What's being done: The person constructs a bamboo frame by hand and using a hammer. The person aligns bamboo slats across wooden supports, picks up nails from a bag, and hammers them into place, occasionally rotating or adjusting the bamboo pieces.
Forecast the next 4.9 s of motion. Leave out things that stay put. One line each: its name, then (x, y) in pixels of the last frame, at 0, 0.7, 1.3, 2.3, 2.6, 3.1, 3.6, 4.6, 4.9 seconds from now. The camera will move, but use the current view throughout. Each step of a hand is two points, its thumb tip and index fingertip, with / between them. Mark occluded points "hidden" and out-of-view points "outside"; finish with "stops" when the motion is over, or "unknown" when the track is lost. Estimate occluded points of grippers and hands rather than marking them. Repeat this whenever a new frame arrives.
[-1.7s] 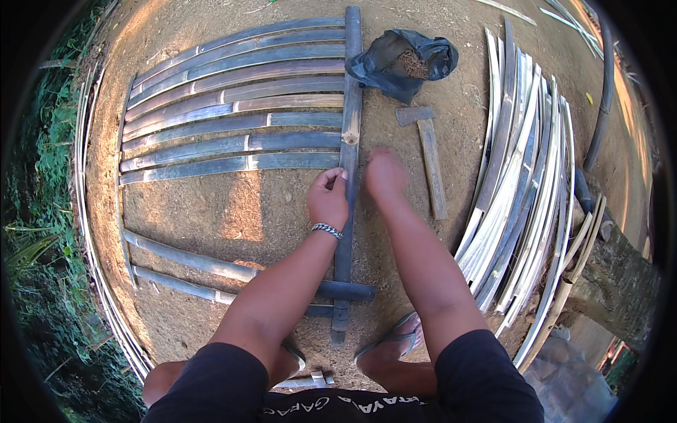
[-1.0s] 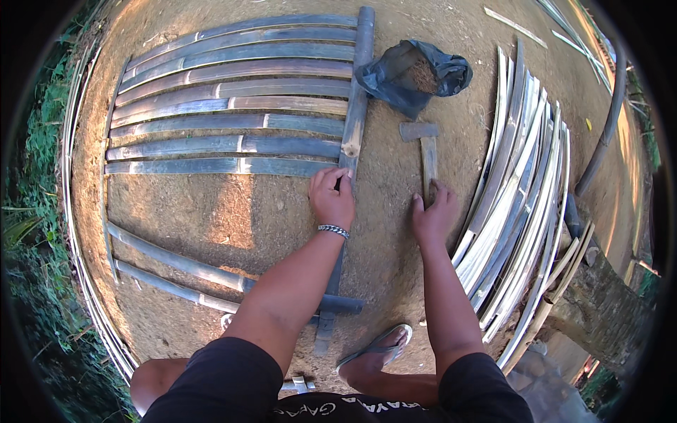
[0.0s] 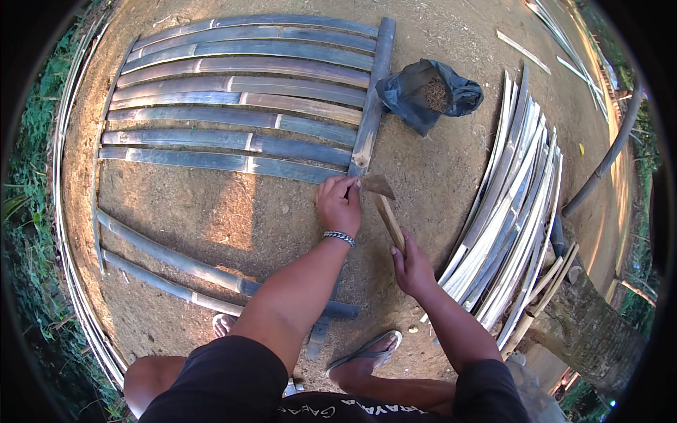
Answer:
wooden-handled hatchet: (387, 215) (390, 210) (385, 206) (387, 200) (387, 199) (404, 210) (424, 217) (386, 205) (387, 219)
left hand: (354, 184)/(354, 181) (356, 184)/(355, 181) (355, 184)/(355, 181) (350, 202)/(335, 153) (351, 205)/(341, 152) stops
right hand: (393, 251)/(399, 230) (392, 247)/(401, 225) (394, 247)/(399, 221) (389, 241)/(398, 221) (394, 243)/(402, 219) (402, 249)/(410, 224) (397, 248)/(406, 220) (388, 245)/(396, 221) (389, 250)/(396, 224)

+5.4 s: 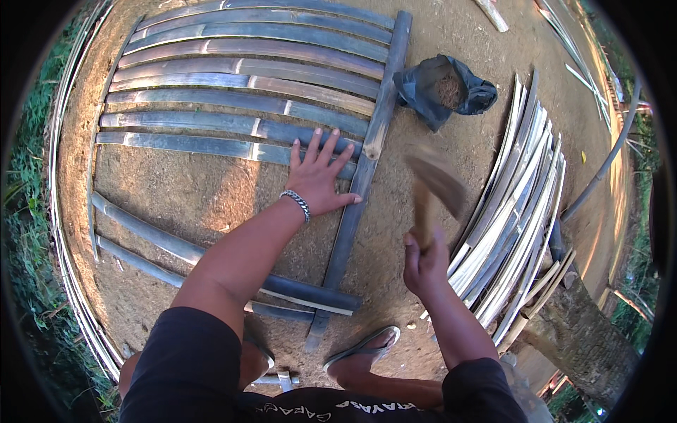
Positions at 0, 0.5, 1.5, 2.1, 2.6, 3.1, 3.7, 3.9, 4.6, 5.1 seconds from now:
wooden-handled hatchet: (426, 206) (396, 196) (437, 163) (423, 200) (409, 202) (422, 195) (371, 123) (375, 159) (398, 159) (429, 162)
right hand: (405, 238)/(418, 213) (414, 233)/(423, 208) (435, 224)/(445, 203) (418, 234)/(428, 210) (416, 241)/(428, 221) (421, 242)/(432, 217) (419, 180)/(408, 139) (425, 178)/(403, 146) (431, 205)/(425, 163) (434, 222)/(445, 184)

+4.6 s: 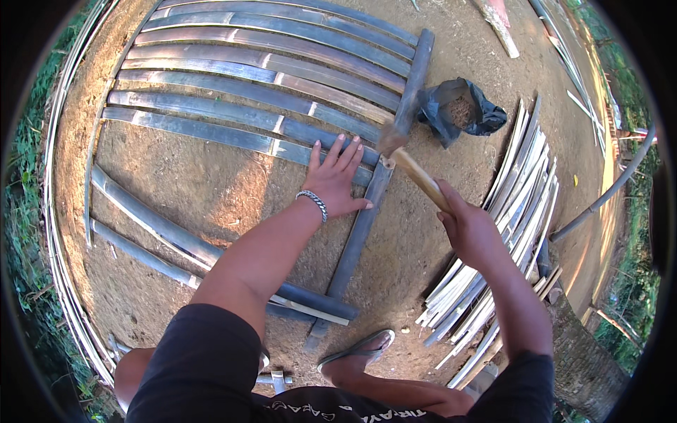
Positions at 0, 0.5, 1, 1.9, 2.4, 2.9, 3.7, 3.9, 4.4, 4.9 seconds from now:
wooden-handled hatchet: (415, 171) (441, 177) (466, 155) (471, 192) (392, 214) (382, 209) (383, 210) (384, 209) (386, 221) (391, 219)
right hand: (441, 216)/(439, 177) (441, 231)/(455, 197) (451, 220)/(471, 181) (440, 232)/(466, 205) (376, 246)/(392, 231) (369, 245)/(387, 227) (371, 245)/(385, 227) (372, 246)/(386, 227) (368, 247)/(379, 233) (378, 251)/(394, 234)

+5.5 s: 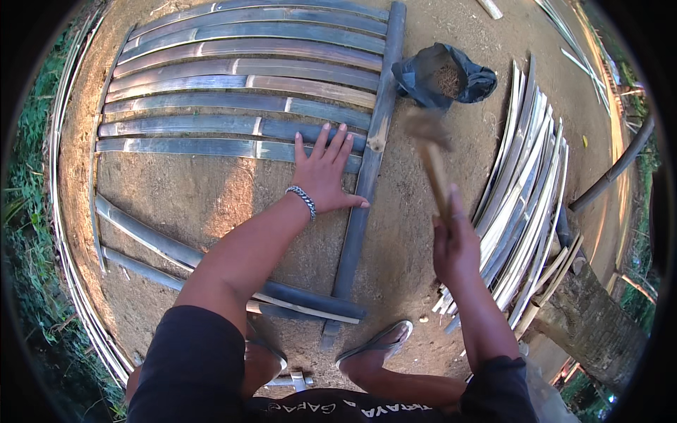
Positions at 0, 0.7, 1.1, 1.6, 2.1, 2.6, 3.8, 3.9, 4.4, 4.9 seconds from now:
wooden-handled hatchet: (436, 169) (411, 194) (424, 169) (451, 200) (397, 197) (471, 176) (483, 207) (394, 200) (412, 200) (432, 207)
right hand: (434, 223)/(449, 186) (424, 237)/(432, 201) (433, 228)/(445, 190) (424, 236)/(433, 205) (419, 237)/(423, 198) (431, 229)/(464, 197) (422, 237)/(448, 211) (408, 240)/(417, 209) (411, 241)/(425, 207) (425, 248)/(435, 217)

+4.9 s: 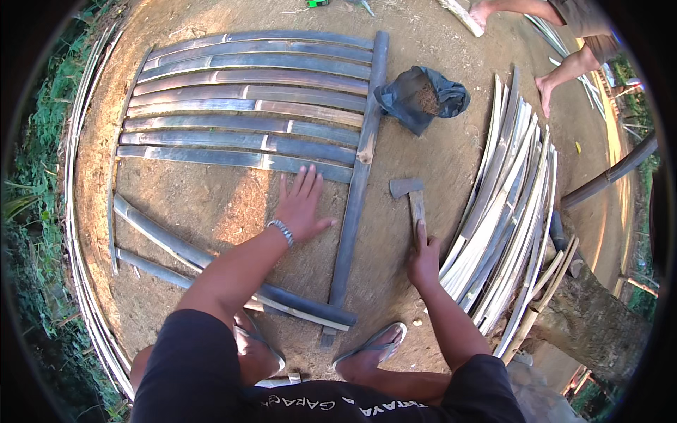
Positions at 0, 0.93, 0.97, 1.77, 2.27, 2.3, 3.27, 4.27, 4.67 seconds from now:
dark bamboo slat: (204, 261) (201, 229) (201, 227) (216, 195) (234, 197) (234, 197) (133, 115) (201, 188) (208, 189)
left hand: (332, 224)/(319, 177) (297, 269)/(304, 244) (297, 263)/(303, 238) (268, 212)/(263, 185) (234, 206)/(227, 183) (234, 206)/(228, 182) unknown
right hand: (414, 251)/(421, 221) (363, 285)/(357, 258) (363, 279)/(357, 252) (375, 229)/(383, 204) (376, 231)/(391, 212) (376, 231)/(391, 212) (328, 203)/(343, 179) (350, 226)/(350, 198) (334, 223)/(338, 196)

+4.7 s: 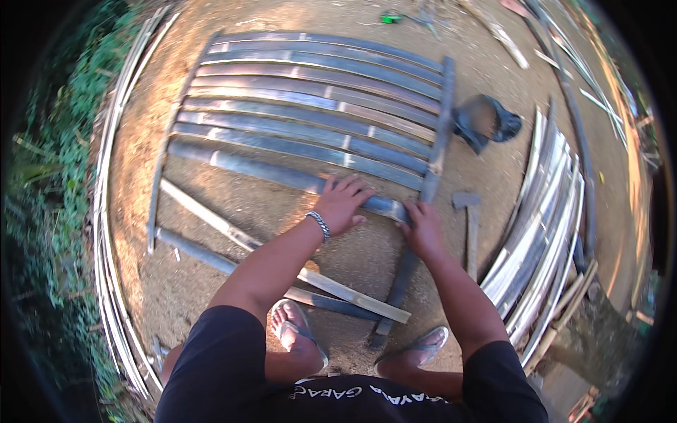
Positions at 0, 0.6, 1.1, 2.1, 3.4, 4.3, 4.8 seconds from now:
dark bamboo slat: (288, 177) (296, 173) (300, 172) (303, 172) (317, 173) (340, 176) (329, 172)
left hand: (361, 215)/(370, 189) (350, 202)/(359, 178) (359, 201)/(365, 178) (363, 200)/(369, 180) (412, 213)/(419, 173) (404, 225)/(412, 181) (410, 222)/(408, 179)
right hand: (400, 227)/(407, 203) (409, 236)/(433, 216) (407, 236)/(432, 217) (407, 224)/(428, 215) (403, 230)/(428, 216) (414, 199)/(399, 169) (430, 153)/(426, 144)

